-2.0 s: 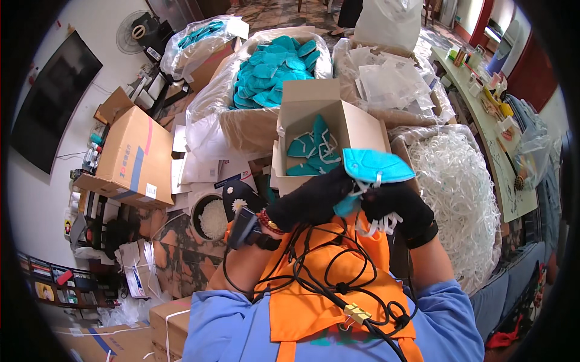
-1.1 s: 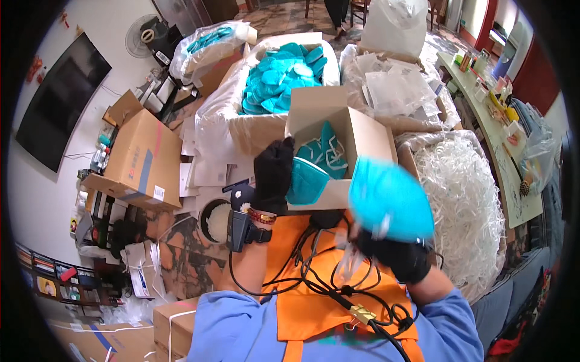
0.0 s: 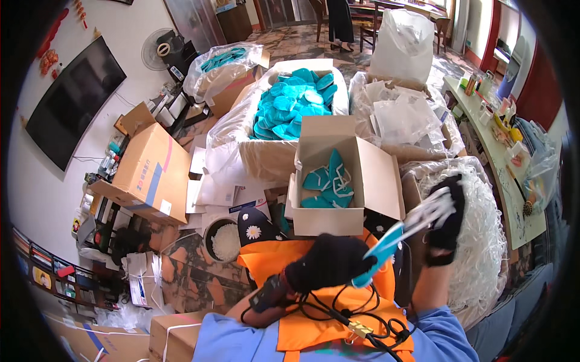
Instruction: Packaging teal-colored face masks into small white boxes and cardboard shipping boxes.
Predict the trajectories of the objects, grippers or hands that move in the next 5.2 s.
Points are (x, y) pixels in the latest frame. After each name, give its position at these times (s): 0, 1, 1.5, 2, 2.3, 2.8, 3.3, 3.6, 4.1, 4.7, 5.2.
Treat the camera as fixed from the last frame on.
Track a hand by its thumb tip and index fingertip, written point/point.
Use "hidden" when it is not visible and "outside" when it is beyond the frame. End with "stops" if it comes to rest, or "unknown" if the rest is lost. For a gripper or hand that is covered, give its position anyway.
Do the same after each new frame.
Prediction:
stack of teal face masks: (379, 255) (356, 192) (343, 198) (330, 173) (299, 89) (305, 94) hidden hidden hidden hidden hidden
single teal face mask: (347, 257) (348, 237) (335, 243) (323, 216) (307, 118) hidden hidden hidden hidden hidden hidden
bunch of white elastic straps: (430, 211) (379, 183) (362, 216) (361, 229) (370, 222) (366, 209) (372, 197) (367, 205) (369, 210) (378, 207) (322, 198)
left hand: (372, 260)/(354, 259) (346, 196)/(345, 195) (336, 199)/(335, 194) (313, 176)/(309, 175) (289, 83)/(285, 88) (315, 115)/(317, 112) (361, 224)/(367, 211) (338, 190)/(365, 210) (355, 218)/(367, 222) (351, 238)/(360, 223) (306, 194)/(306, 188)
right hand: (454, 192)/(449, 182) (368, 187)/(370, 176) (361, 200)/(354, 199) (361, 206)/(356, 211) (375, 193)/(369, 201) (378, 180)/(371, 184) (392, 165)/(380, 161) (384, 173)/(377, 173) (382, 169)/(376, 175) (401, 179)/(394, 175) (430, 173)/(420, 176)

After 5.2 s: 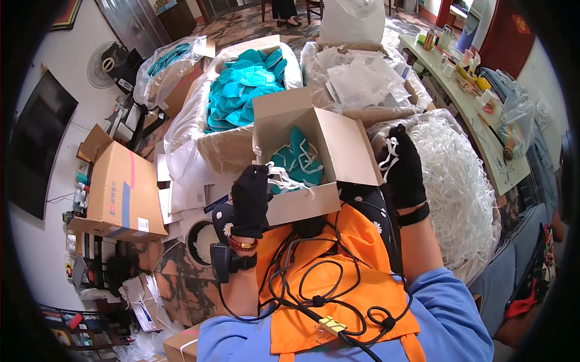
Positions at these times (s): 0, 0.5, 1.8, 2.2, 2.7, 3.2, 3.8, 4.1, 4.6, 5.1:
bunch of white elastic straps: (288, 180) (327, 178) (302, 188) (317, 186) (312, 183) (320, 181) (322, 184) (315, 188) (324, 200) (309, 194)
left hand: (271, 180)/(269, 173) (325, 180)/(330, 165) (289, 170)/(290, 170) (311, 179)/(312, 177) (280, 163)/(298, 167) (301, 175)/(312, 174) (318, 177)/(320, 174) (300, 172)/(303, 174) (317, 185)/(318, 183) (304, 179)/(309, 184)
right hand: (401, 132)/(391, 136) (359, 148)/(352, 151) (370, 161)/(370, 154) (309, 196)/(301, 171) (320, 188)/(316, 185) (320, 194)/(318, 182) (323, 195)/(321, 191) (330, 199)/(331, 197) (329, 187)/(329, 155) (316, 200)/(310, 207)

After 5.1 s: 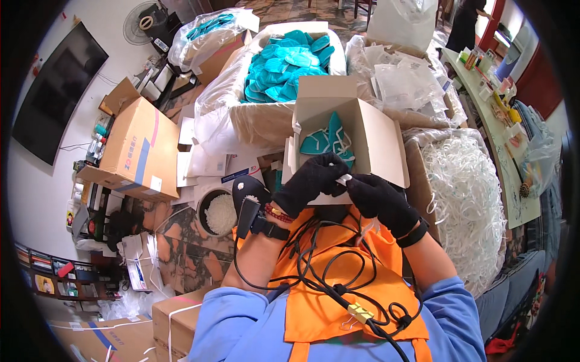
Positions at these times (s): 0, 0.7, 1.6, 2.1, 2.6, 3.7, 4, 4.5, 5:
bunch of white elastic straps: (344, 180) (363, 187) (362, 193) (366, 187) (397, 199) (410, 176) (389, 177) (371, 187) (373, 196)
left hand: (342, 164)/(345, 170) (351, 186)/(349, 185) (358, 187)/(355, 187) (347, 200)/(354, 179) (381, 201)/(389, 198) (316, 184)/(323, 186) (339, 174)/(353, 194) (356, 185)/(367, 194) (360, 192)/(368, 189)
right hand: (351, 186)/(343, 193) (354, 195)/(353, 187) (361, 185)/(356, 185) (364, 192)/(356, 192) (420, 177)/(400, 194) (432, 161)/(412, 151) (411, 170)/(388, 148) (381, 187)/(368, 185) (381, 202)/(368, 199)

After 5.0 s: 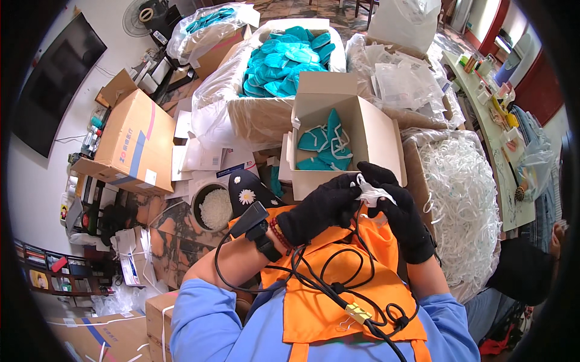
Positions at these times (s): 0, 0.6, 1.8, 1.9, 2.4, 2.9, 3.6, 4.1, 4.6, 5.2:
bunch of white elastic straps: (372, 193) (374, 190) (370, 210) (374, 237) (393, 253) (396, 271) hidden hidden hidden hidden
left hand: (359, 189)/(367, 186) (362, 196)/(368, 199) (367, 239)/(377, 228) (352, 249)/(363, 238) (330, 270)/(338, 265) (309, 270)/(312, 270) (209, 211)/(208, 205) (216, 192)/(219, 189) (272, 175)/(276, 169) (275, 151)/(271, 139)
right hand: (381, 199)/(367, 196) (387, 184)/(365, 171) (364, 210)/(358, 204) (377, 209)/(371, 200) (394, 228)/(384, 226) (412, 235)/(403, 239) (505, 186)/(513, 180) (482, 164)/(483, 154) (318, 141)/(321, 137) (337, 131)/(335, 128)

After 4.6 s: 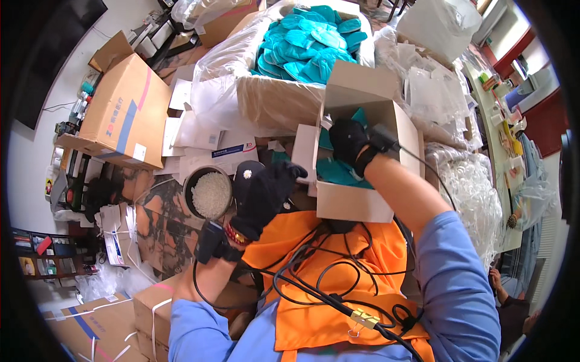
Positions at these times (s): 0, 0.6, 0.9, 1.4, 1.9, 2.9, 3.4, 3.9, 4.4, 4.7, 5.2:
bunch of teal face masks with white straps: (345, 145) (351, 148) (370, 153) (404, 171) (408, 159) (427, 167) (454, 151) (470, 148) (483, 149) stops
left hand: (288, 179)/(294, 172) (302, 157)/(297, 140) (343, 160)/(344, 142) (380, 179)/(392, 143) (398, 150)/(393, 131) (404, 187)/(407, 163) (409, 178)/(398, 155) (401, 181)/(396, 192) (372, 180)/(389, 174) (386, 176)/(395, 166) (405, 179)/(403, 164)
right hand: (336, 139)/(339, 135) (366, 137)/(363, 133) (401, 147)/(402, 140) (442, 154)/(450, 121) (406, 201)/(416, 151) (456, 180)/(449, 162) (456, 167)/(455, 152) (479, 159)/(473, 149) (486, 155)/(479, 143) (457, 171)/(470, 152) (492, 173)/(486, 152)

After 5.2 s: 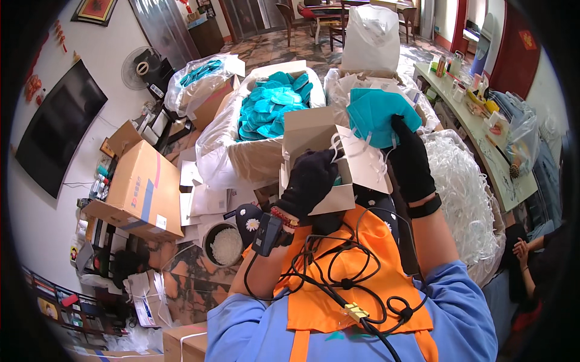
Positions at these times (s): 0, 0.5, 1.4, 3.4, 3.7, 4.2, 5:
bunch of teal face masks with white straps: (382, 116) (380, 108) (352, 95) (378, 190) (375, 200) (368, 212) (361, 219)
left hand: (339, 166)/(336, 158) (339, 163)/(327, 168) (355, 157)/(352, 154) (346, 150)/(363, 159) (353, 139)/(377, 165) (339, 137)/(365, 170) (360, 177)/(362, 181)
right hand: (394, 124)/(387, 114) (397, 106)/(389, 106) (367, 89)/(362, 94) (391, 189)/(382, 188) (403, 185)/(414, 158) (372, 184)/(366, 174) (374, 177)/(368, 183)

